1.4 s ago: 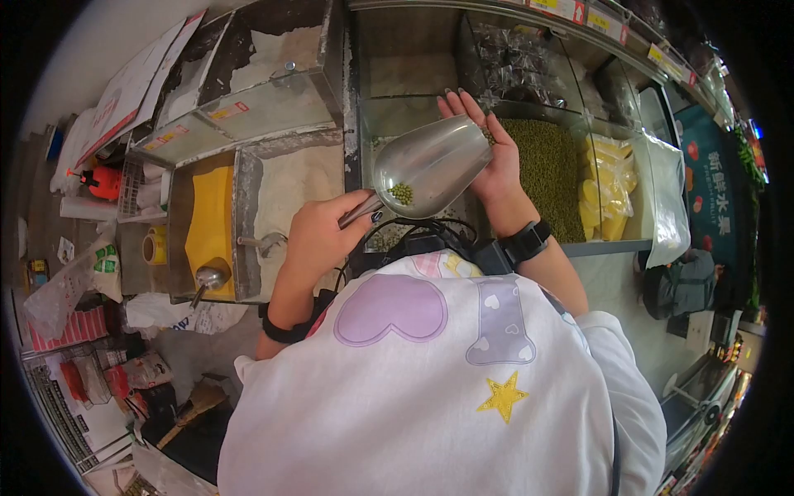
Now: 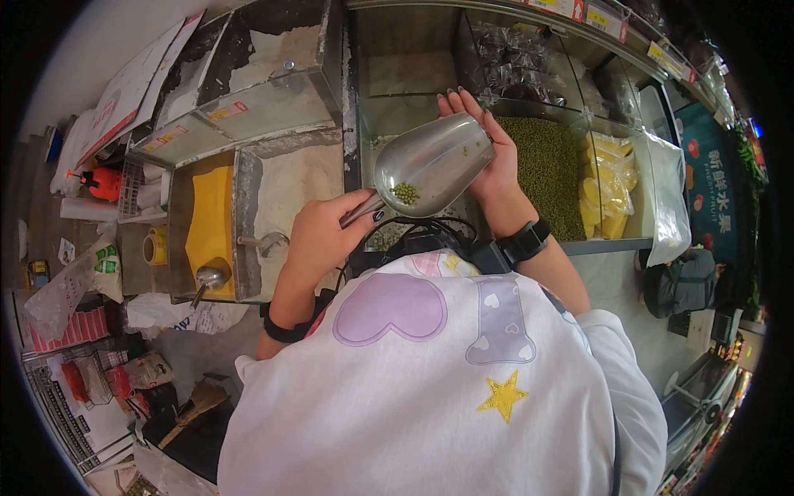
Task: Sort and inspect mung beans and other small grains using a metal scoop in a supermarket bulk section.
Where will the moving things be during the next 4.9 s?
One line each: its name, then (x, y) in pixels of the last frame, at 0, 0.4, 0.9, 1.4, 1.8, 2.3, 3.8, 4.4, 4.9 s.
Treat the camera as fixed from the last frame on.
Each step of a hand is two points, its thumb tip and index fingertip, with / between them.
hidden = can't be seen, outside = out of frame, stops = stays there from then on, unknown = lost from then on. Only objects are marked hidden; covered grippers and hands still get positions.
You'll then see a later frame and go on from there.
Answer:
metal scoop: hidden (430, 168) (411, 171) (401, 174) (403, 151) (390, 140) (428, 164) stops
small pile of green mung beans: hidden (407, 195) (388, 201) (383, 195) (386, 173) (377, 169) (404, 184) stops
right hand: (488, 110)/(460, 91) (488, 109)/(461, 90) (474, 131)/(451, 121) (475, 126)/(451, 114) (483, 124)/(464, 115) (491, 118)/(486, 120) unknown

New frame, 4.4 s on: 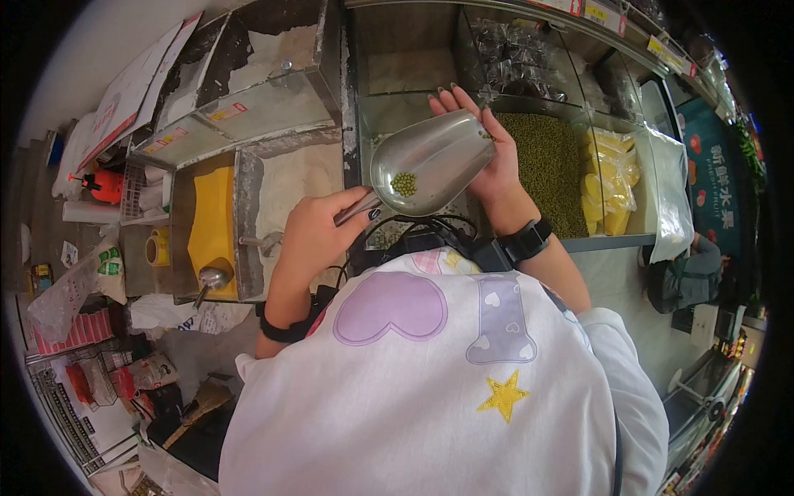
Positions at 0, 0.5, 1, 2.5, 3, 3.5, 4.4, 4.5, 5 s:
metal scoop: (428, 164) (429, 165) (405, 146) (409, 158) (414, 158) (404, 173) (397, 173) (399, 173) (391, 137)
small pile of green mung beans: (404, 185) (405, 185) (391, 172) (387, 178) (392, 181) (391, 202) (394, 187) (397, 186) (371, 176)
left hand: (362, 217)/(361, 193) (363, 219)/(361, 195) (355, 209)/(351, 185) (358, 219)/(356, 192) (359, 220)/(355, 193) (347, 227)/(347, 205) (343, 228)/(342, 207) (341, 230)/(341, 207) (339, 212)/(333, 187)
right hand: (491, 106)/(452, 88) (489, 106)/(458, 90) (472, 133)/(456, 124) unknown

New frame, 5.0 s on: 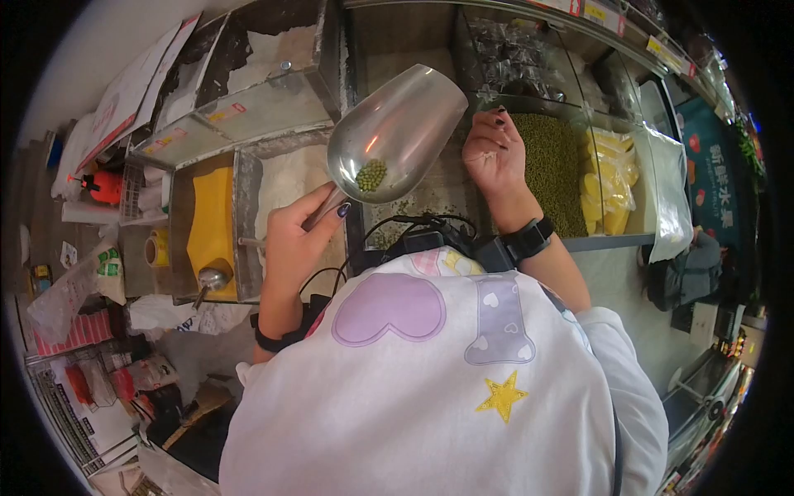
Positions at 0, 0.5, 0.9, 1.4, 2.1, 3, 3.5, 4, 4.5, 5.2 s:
metal scoop: (391, 138) (396, 144) (393, 145) (402, 155) (401, 160) (397, 159) (398, 157) (397, 171) (386, 177) (380, 148)
handful of mixed white grains: (472, 150) (479, 144) (471, 139) (483, 137) (466, 152) (463, 141) (463, 144) (460, 146) (455, 150) (481, 142)
small pile of green mung beans: (371, 176) (371, 183) (370, 182) (374, 188) (377, 192) (377, 191) (378, 190) (380, 200) (379, 202) (371, 175)
left hand: (339, 212)/(333, 187) (342, 218)/(336, 189) (342, 214)/(338, 186) (345, 220)/(339, 190) (344, 223)/(340, 196) (349, 218)/(347, 194) (346, 217)/(343, 192) (342, 229)/(341, 207) (330, 235)/(329, 211) (331, 216)/(327, 193)
right hand: (507, 112)/(512, 117) (487, 119)/(469, 107) (480, 119)/(463, 114) (495, 104)/(465, 82) (472, 131)/(448, 123) (470, 116)/(438, 103) (468, 116)/(438, 104) (468, 122)/(438, 110) (466, 130)/(438, 118) (493, 114)/(479, 103)

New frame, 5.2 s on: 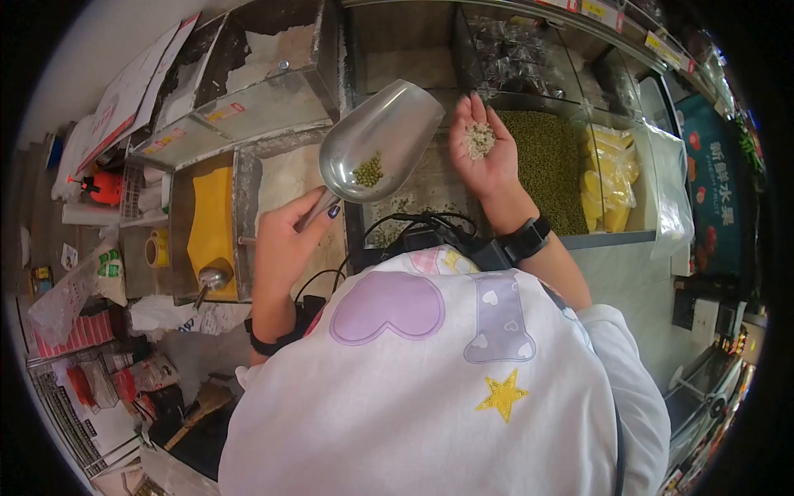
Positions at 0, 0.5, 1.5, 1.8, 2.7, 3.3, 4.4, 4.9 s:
metal scoop: (377, 145) (407, 165) (406, 163) (406, 161) (407, 160) (409, 161) (398, 155) (410, 161)
small pile of green mung beans: (368, 172) (392, 187) (391, 187) (391, 184) (393, 183) (394, 183) (385, 178) (393, 183)
left hand: (329, 213)/(325, 191) (351, 225)/(348, 198) (351, 223)/(349, 196) (351, 222)/(349, 196) (350, 221)/(348, 197) (355, 221)/(351, 195) (347, 215)/(342, 190) (355, 220)/(352, 197)

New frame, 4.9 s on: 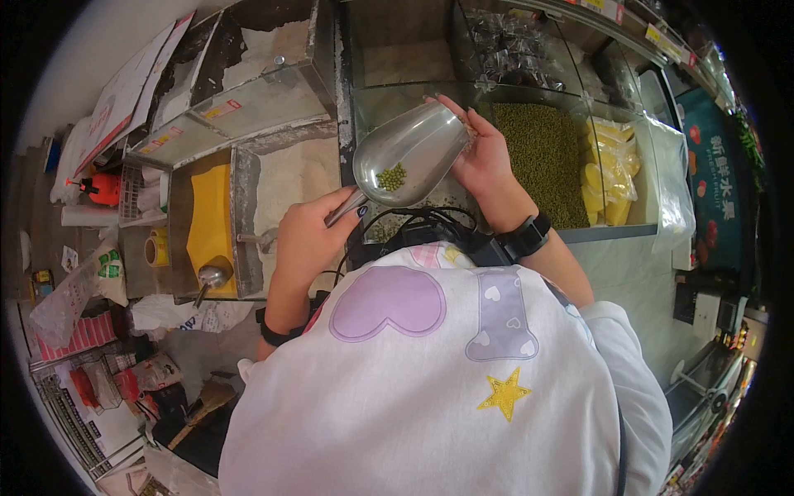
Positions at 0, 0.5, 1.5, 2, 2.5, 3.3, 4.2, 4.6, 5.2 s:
metal scoop: (407, 155) (410, 155) (407, 155) (407, 156) (407, 156) (408, 155) (392, 142) (419, 153) (426, 153)
handful of mixed white grains: (469, 141) hidden hidden hidden hidden hidden (488, 132) (487, 132) hidden
left hand: (352, 216)/(349, 192) (353, 215)/(350, 189) (350, 214)/(347, 189) (351, 215)/(347, 189) (352, 215)/(348, 189) (352, 215)/(349, 189) (342, 210)/(334, 186) (354, 214)/(350, 186) (360, 214)/(360, 186)

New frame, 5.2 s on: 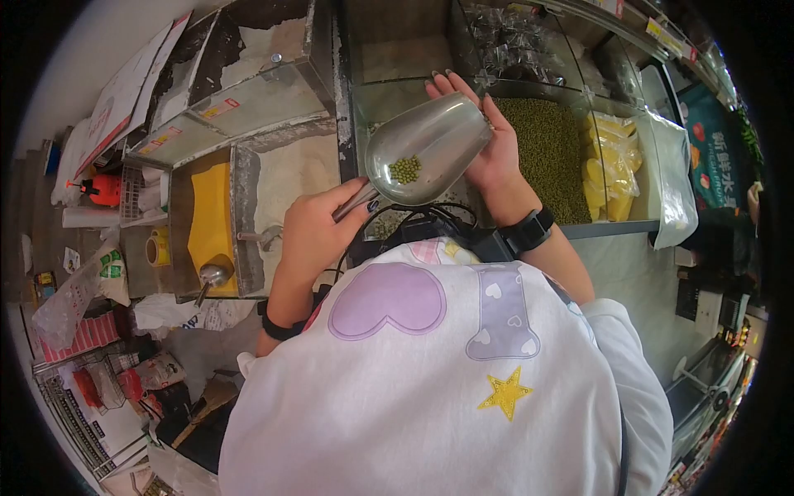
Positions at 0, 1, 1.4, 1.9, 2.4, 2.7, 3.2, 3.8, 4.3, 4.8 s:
metal scoop: (424, 149) (396, 141) (394, 137) (415, 159) (394, 154) (391, 152) (392, 150) (391, 147) (390, 145) (389, 138)
handful of mixed white grains: hidden (464, 134) (487, 135) (480, 125) (460, 138) (456, 130) (457, 128) (455, 129) (454, 130) (460, 127)
small pile of green mung beans: (404, 170) (382, 166) (383, 165) (395, 180) (380, 177) (376, 177) (379, 174) (379, 172) (379, 170) (381, 165)
left hand: (358, 212)/(358, 183) (345, 205)/(338, 180) (342, 207)/(336, 179) (351, 217)/(348, 189) (341, 213)/(338, 188) (337, 213)/(333, 190) (341, 211)/(337, 189) (342, 207)/(337, 187) (345, 207)/(337, 187) (346, 202)/(340, 181)
right hand: (489, 95)/(449, 74) (474, 112)/(452, 104) (497, 106)/(494, 105) (489, 99)/(454, 78) (467, 122)/(441, 113) (471, 111)/(439, 101) (468, 107)/(436, 97) (466, 107)/(434, 96) (465, 105)/(434, 94) (478, 107)/(456, 94)

